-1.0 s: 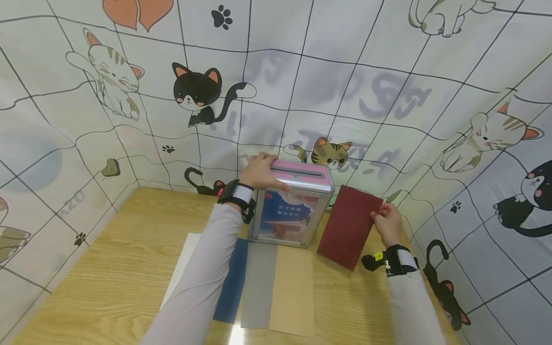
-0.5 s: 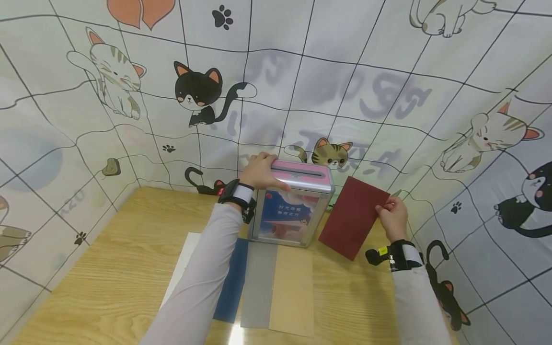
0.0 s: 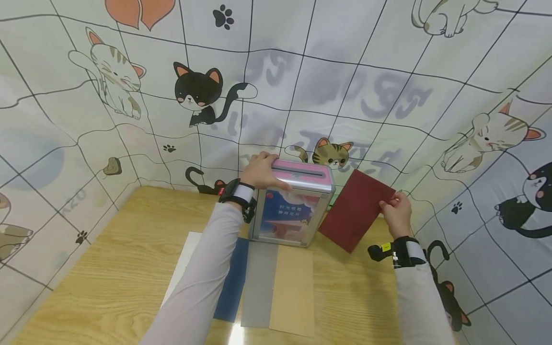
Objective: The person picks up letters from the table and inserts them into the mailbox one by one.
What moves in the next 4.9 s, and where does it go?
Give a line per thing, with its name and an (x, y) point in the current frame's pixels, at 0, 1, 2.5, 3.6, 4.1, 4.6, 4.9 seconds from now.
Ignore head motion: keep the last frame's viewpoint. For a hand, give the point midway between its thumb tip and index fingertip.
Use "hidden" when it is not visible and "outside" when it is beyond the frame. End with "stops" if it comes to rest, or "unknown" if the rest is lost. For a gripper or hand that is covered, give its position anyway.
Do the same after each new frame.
dark red envelope: (356, 211) (364, 200) (386, 162) (390, 136) (376, 127) (361, 126) (355, 124)
right hand: (387, 199) (397, 193) (424, 166) (429, 142) (416, 129) (399, 126) (394, 125)

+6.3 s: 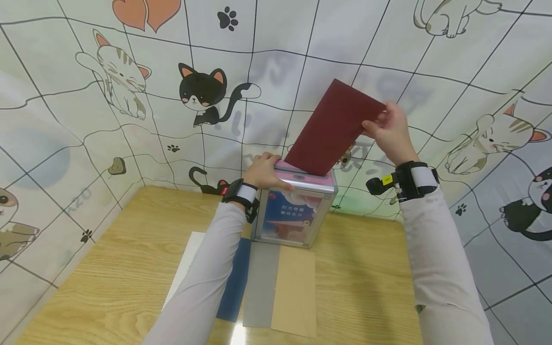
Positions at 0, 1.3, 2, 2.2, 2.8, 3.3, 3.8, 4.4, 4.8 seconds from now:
dark red envelope: (333, 128) (319, 136) (316, 140) (315, 141) (312, 144) (307, 160) hidden hidden hidden
right hand: (368, 117) (351, 123) (346, 124) (344, 124) (339, 127) (332, 141) (330, 136) (329, 141) (322, 154)

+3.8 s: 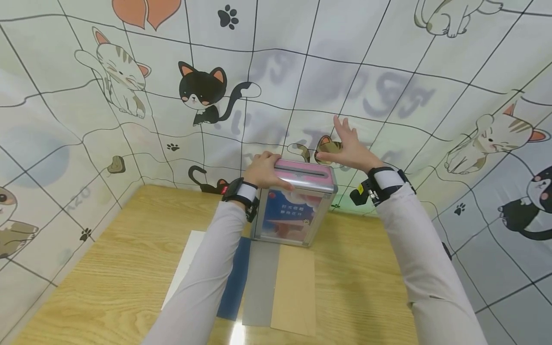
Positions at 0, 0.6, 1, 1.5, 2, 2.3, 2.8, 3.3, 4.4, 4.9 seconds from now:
left hand: (290, 171) (290, 172) (290, 172) (290, 171) (290, 172) (291, 171) (290, 168) (290, 165) (247, 184) (239, 207)
right hand: (330, 135) (329, 140) (322, 153) (310, 174) (310, 177) stops

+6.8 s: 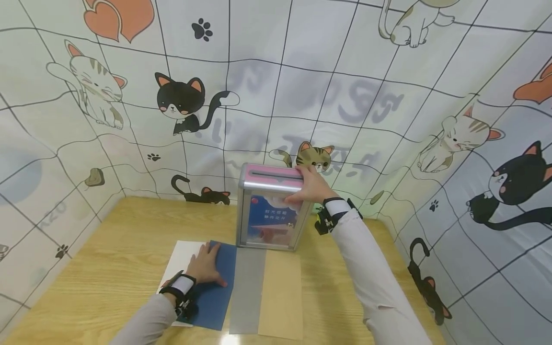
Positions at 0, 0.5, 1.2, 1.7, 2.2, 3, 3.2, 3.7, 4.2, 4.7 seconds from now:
dark blue envelope: (207, 285) (209, 284) (206, 280) (202, 274) (197, 261) (201, 225) (200, 213) (194, 187) (182, 163) (186, 137)
left hand: (226, 264) (227, 264) (214, 254) (210, 244) (201, 232) (196, 200) (191, 189) (179, 165) (164, 149) (166, 123)

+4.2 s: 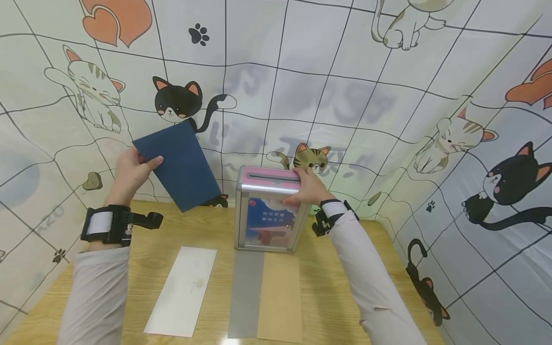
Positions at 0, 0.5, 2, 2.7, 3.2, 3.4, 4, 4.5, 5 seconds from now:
dark blue envelope: (179, 166) (182, 140) (256, 121) (268, 134) (268, 133) (268, 133) (270, 132) (267, 138) (271, 151)
left hand: (161, 152) (163, 126) (239, 108) (253, 117) (254, 117) (255, 116) (256, 114) (255, 119) (261, 128)

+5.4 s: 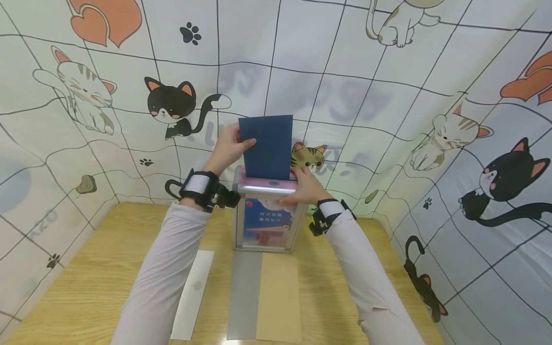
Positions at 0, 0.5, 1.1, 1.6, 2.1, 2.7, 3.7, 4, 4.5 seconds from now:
dark blue envelope: (267, 159) (268, 166) (266, 171) (266, 169) (272, 152) (269, 166) (276, 168) (273, 159) (271, 166)
left hand: (259, 134) (259, 142) (256, 140) (250, 149) (257, 130) (253, 147) (263, 147) (258, 140) (255, 147)

